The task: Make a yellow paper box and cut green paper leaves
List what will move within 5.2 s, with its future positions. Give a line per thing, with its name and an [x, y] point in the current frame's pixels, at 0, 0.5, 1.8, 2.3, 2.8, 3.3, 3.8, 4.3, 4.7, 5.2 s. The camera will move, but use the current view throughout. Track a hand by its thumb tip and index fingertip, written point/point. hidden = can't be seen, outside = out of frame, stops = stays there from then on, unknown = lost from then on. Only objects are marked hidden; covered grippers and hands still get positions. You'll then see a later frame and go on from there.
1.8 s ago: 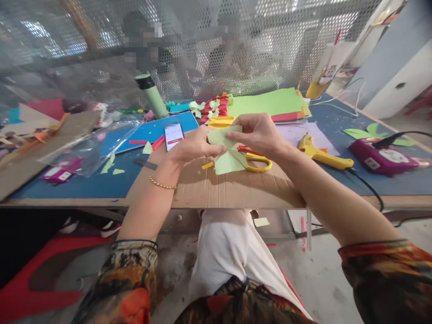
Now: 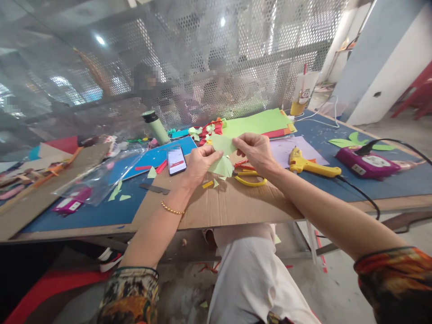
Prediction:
left hand: [229, 153]/[220, 157] [231, 155]/[221, 160] [224, 147]/[221, 151] [239, 148]/[232, 155] [230, 151]/[223, 161] [233, 151]/[230, 156] [230, 151]/[229, 156] [231, 148]/[225, 157] stops

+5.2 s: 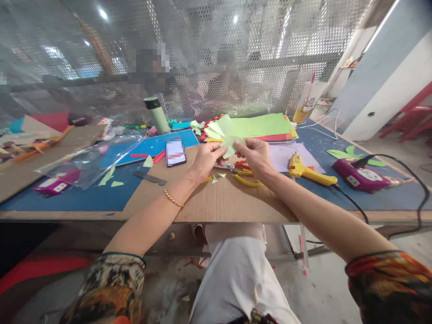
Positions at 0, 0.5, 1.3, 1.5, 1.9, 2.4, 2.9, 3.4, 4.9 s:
left hand: [232, 146]/[225, 156] [218, 141]/[216, 146] [202, 132]/[196, 139] [198, 130]/[192, 137] [200, 129]/[191, 137] [212, 135]/[202, 145] [213, 136]/[204, 146] [215, 136]/[205, 147] [219, 138]/[208, 149]
right hand: [231, 141]/[238, 153] [237, 145]/[243, 153] [243, 174]/[239, 168] [243, 167]/[237, 158] [241, 156]/[246, 158] [234, 156]/[240, 156] [231, 162]/[240, 156] stops

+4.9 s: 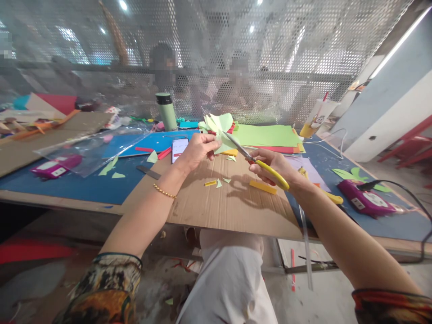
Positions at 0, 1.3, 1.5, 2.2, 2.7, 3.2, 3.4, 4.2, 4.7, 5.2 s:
left hand: [229, 143]/[216, 152] [228, 144]/[217, 151] [229, 143]/[217, 151] [229, 144]/[218, 152] [226, 142]/[213, 150] [208, 128]/[201, 138] [209, 129]/[204, 139] [228, 137]/[223, 144] [233, 141]/[225, 152] [232, 136]/[224, 141]
right hand: [242, 171]/[250, 163] [244, 171]/[250, 164] [244, 172]/[250, 164] [244, 172]/[251, 163] [245, 167]/[252, 165] [232, 164]/[243, 170] [218, 163]/[234, 169] [231, 136]/[240, 134] [232, 143]/[241, 140] [235, 143]/[242, 137]

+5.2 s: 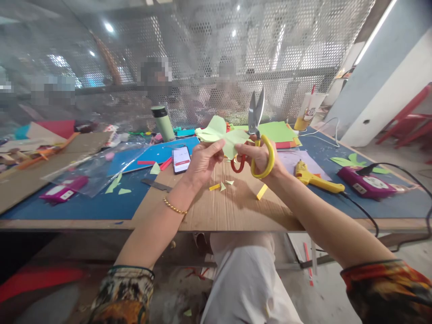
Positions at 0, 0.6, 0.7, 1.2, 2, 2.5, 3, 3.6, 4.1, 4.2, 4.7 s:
left hand: [230, 140]/[222, 145] [229, 146]/[220, 150] [228, 146]/[219, 150] [211, 142]/[207, 145] [201, 134]/[196, 136] [203, 136]/[199, 138] stops
right hand: [233, 145]/[239, 139] [234, 149]/[242, 148] [234, 149]/[242, 149] [232, 133]/[241, 136] [225, 165]/[237, 175] [218, 169]/[238, 177] [217, 167]/[239, 176] [217, 166]/[238, 176] [217, 167]/[239, 176] [218, 167]/[237, 176] [218, 168]/[234, 176]

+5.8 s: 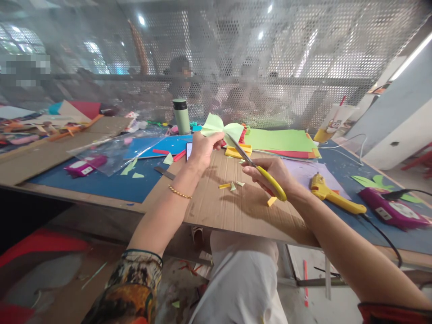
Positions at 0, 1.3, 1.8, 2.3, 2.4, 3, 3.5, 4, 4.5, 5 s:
right hand: [237, 169]/[240, 172] [237, 168]/[240, 169] [237, 169]/[241, 168] [238, 169]/[241, 169] [238, 169]/[241, 169] [237, 170]/[241, 171] [240, 172]/[245, 174] [252, 172]/[253, 178] stops

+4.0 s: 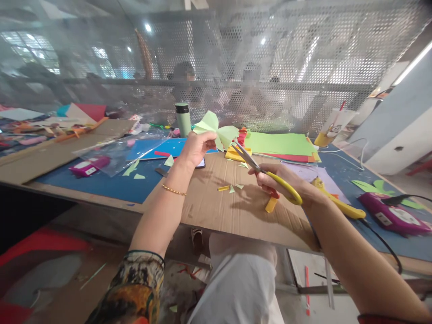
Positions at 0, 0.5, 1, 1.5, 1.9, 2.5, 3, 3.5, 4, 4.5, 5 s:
left hand: [217, 136]/[215, 134] [223, 142]/[221, 138] [227, 145]/[226, 138] stops

